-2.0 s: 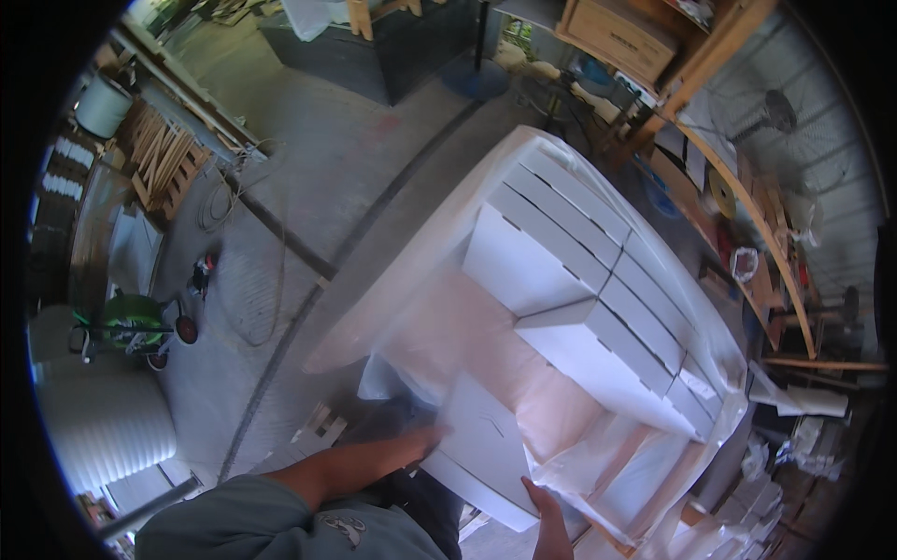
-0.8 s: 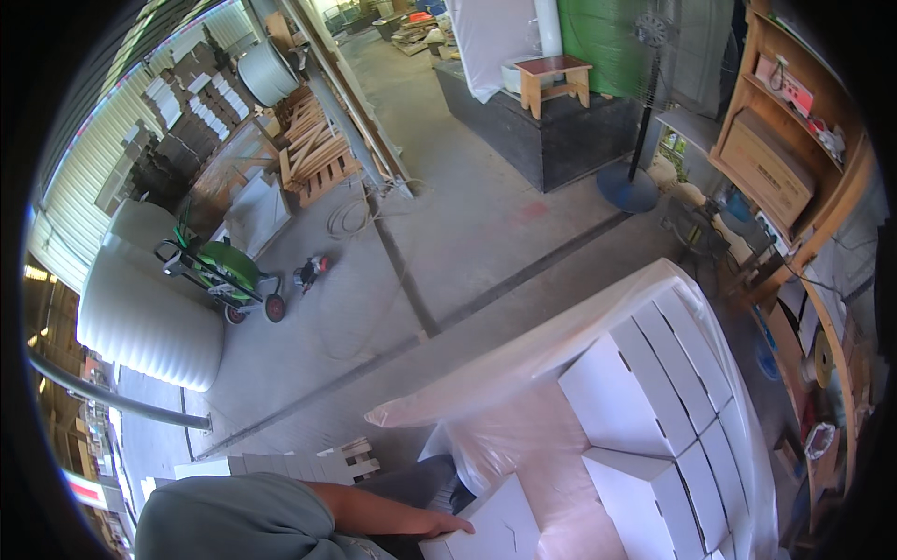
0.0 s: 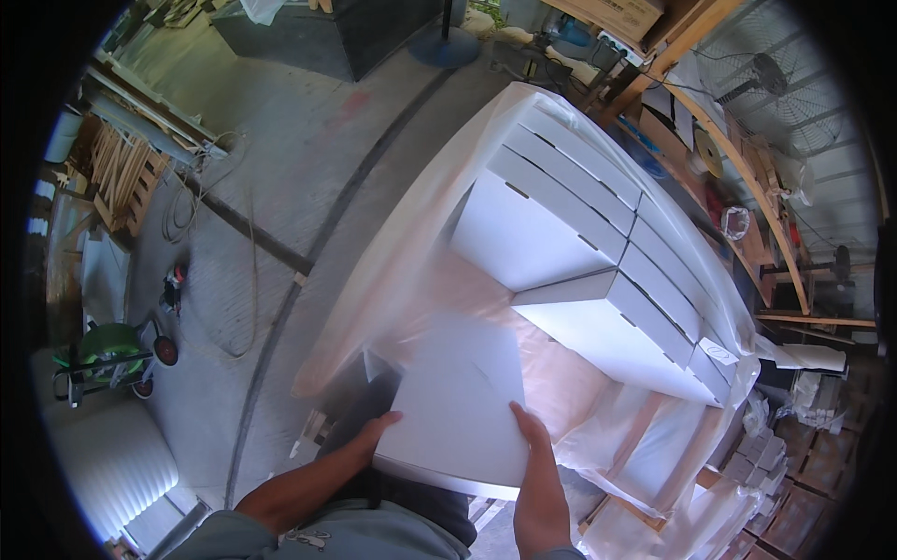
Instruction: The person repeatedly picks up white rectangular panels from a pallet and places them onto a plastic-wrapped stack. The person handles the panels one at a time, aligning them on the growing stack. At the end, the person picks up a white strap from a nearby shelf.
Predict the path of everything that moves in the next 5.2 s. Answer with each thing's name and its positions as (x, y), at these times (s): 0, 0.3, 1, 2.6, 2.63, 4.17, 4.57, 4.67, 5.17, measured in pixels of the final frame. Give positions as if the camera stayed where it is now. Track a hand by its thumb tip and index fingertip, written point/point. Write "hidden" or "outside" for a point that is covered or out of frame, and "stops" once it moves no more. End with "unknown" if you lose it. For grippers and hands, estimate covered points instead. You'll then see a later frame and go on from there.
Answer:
white flat rectangular box: (455, 403) (452, 372) (459, 348) (505, 253) stops
left hand: (399, 414)/(410, 423) (392, 389)/(404, 396) (386, 380)/(403, 385) (476, 194)/(471, 230) (476, 194)/(469, 228) (386, 381)/(382, 386) (339, 437)/(338, 445) (347, 444)/(347, 454) (369, 442)/(368, 450)
right hand: (515, 406)/(513, 418) (511, 372)/(508, 386) (515, 389)/(518, 404) (583, 275)/(561, 290) (584, 277)/(562, 292) (637, 303)/(610, 316) (545, 419)/(543, 426) (527, 453)/(524, 462) (539, 474)/(534, 475)

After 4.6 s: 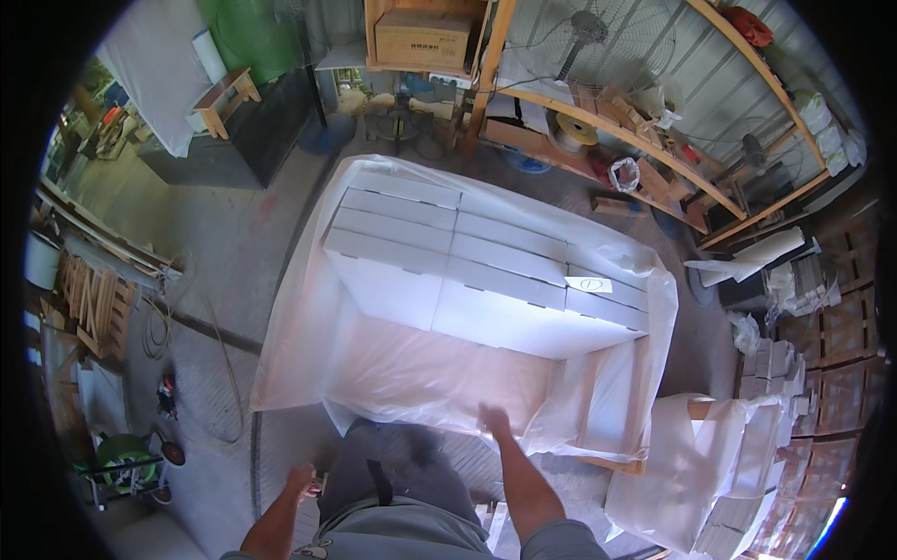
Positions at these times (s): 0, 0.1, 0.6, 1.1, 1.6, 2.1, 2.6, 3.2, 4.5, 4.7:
left hand: (312, 464)/(316, 475) (319, 469)/(324, 480) (335, 463)/(340, 472) (326, 467)/(332, 473) (362, 501)/(370, 505) (435, 541)/(441, 540) outside/(451, 558) outside/(512, 559) outside outside
right hand: (477, 406)/(480, 414) (479, 443)/(482, 453) (494, 458)/(495, 462) (476, 442)/(478, 446) (504, 427)/(504, 431) (535, 416)/(540, 418) (475, 433)/(480, 427) (485, 428)/(493, 422) outside/(399, 558) outside/(398, 558)

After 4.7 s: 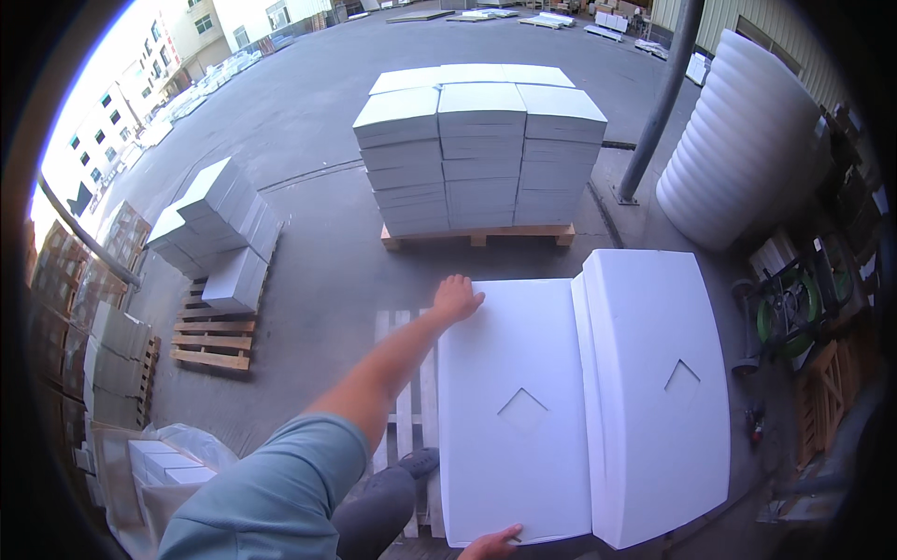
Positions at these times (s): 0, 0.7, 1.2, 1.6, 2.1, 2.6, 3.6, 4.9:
white flat rectangular box: (514, 409) (509, 415) (474, 442) (469, 448) (453, 472) (406, 556) outside outside
left hand: (480, 294)/(464, 284) (460, 293)/(442, 287) (408, 319)/(402, 317) (418, 300)/(417, 304) (378, 344)/(379, 353) (327, 430)/(317, 432) outside outside
right hand: (519, 528)/(515, 534) (514, 531)/(505, 534) (509, 549)/(504, 551) (512, 545)/(499, 546) (524, 554)/(503, 558) outside outside outside

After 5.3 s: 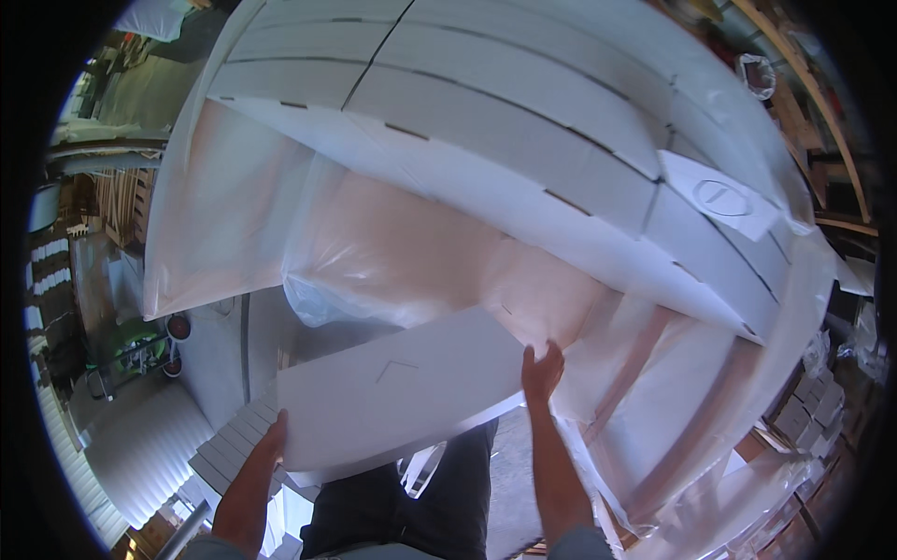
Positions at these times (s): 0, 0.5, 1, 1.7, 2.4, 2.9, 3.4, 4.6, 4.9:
white flat rectangular box: (399, 389) (422, 397) (464, 415) (516, 415) (526, 410) (538, 397) (576, 361) (598, 356) (597, 364)
left hand: (286, 409)/(305, 418) (327, 423)/(346, 425) (341, 445)/(358, 465) (440, 424)/(445, 429) (465, 408)/(470, 424) (474, 383)/(481, 400) (516, 341)/(523, 362) (541, 322)/(543, 342) (537, 319)/(541, 340)
right hand: (525, 353)/(547, 348) (437, 443)/(429, 443) (536, 455)/(520, 442) (575, 442)/(559, 431) (574, 452)/(561, 462) (597, 433)/(592, 447) (636, 409)/(630, 428) (659, 382)/(655, 404) (661, 381)/(653, 403)

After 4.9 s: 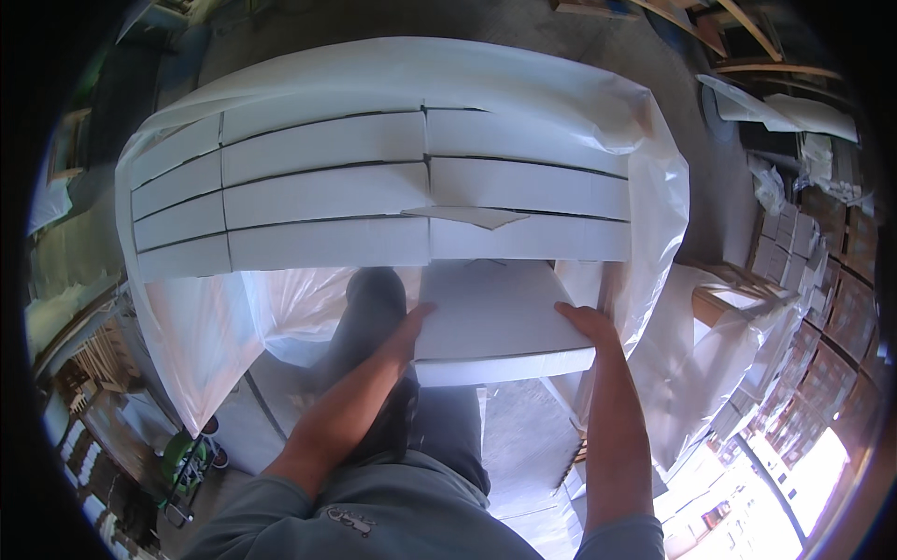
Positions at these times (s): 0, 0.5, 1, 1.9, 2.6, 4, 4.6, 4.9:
white flat rectangular box: (498, 314) (492, 314) (494, 310) (505, 263) (491, 267) (507, 238) (497, 253) (497, 253)
left hand: (433, 303)/(448, 313) (432, 303)/(444, 309) (437, 304)/(448, 311) (437, 276)/(423, 267) (439, 265)/(420, 267) (456, 250)/(424, 253) (384, 433)/(380, 430) (359, 451)/(366, 452)
right hand: (558, 306)/(569, 320) (538, 362)/(569, 331) (547, 368)/(559, 346) (562, 282)/(601, 254) (571, 248)/(600, 222) (583, 232)/(605, 212) (577, 246)/(601, 223) (494, 377)/(496, 371)

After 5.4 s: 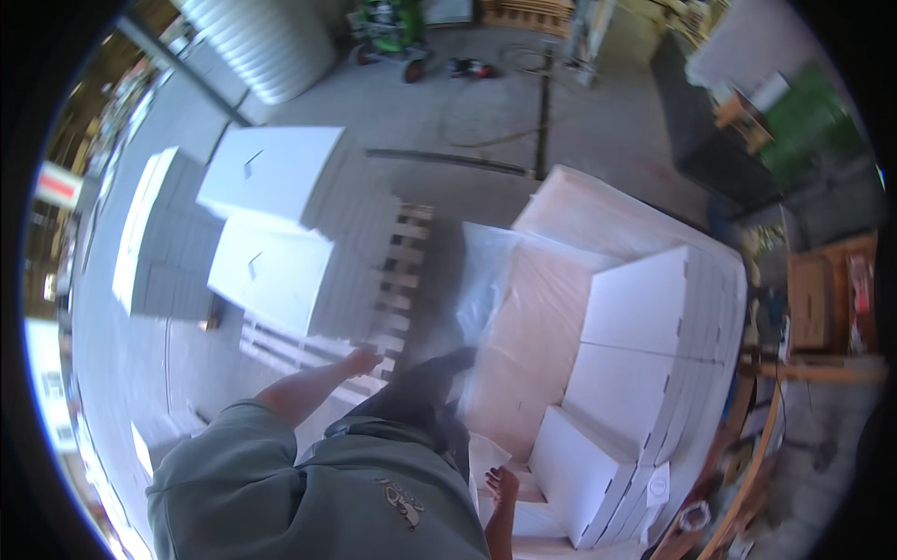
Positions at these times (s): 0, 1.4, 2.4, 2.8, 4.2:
white flat rectangular box: (269, 273) (269, 273) (269, 273) (269, 273) (275, 305)
left hand: (377, 365)/(373, 369) (321, 428)/(323, 431) (291, 416)/(296, 420) (246, 347)/(251, 356) (222, 310)/(228, 322)
right hand: (505, 467)/(499, 467) (477, 465)/(473, 466) (444, 354)/(448, 360) (365, 329)/(378, 339) (360, 306)/(372, 313)

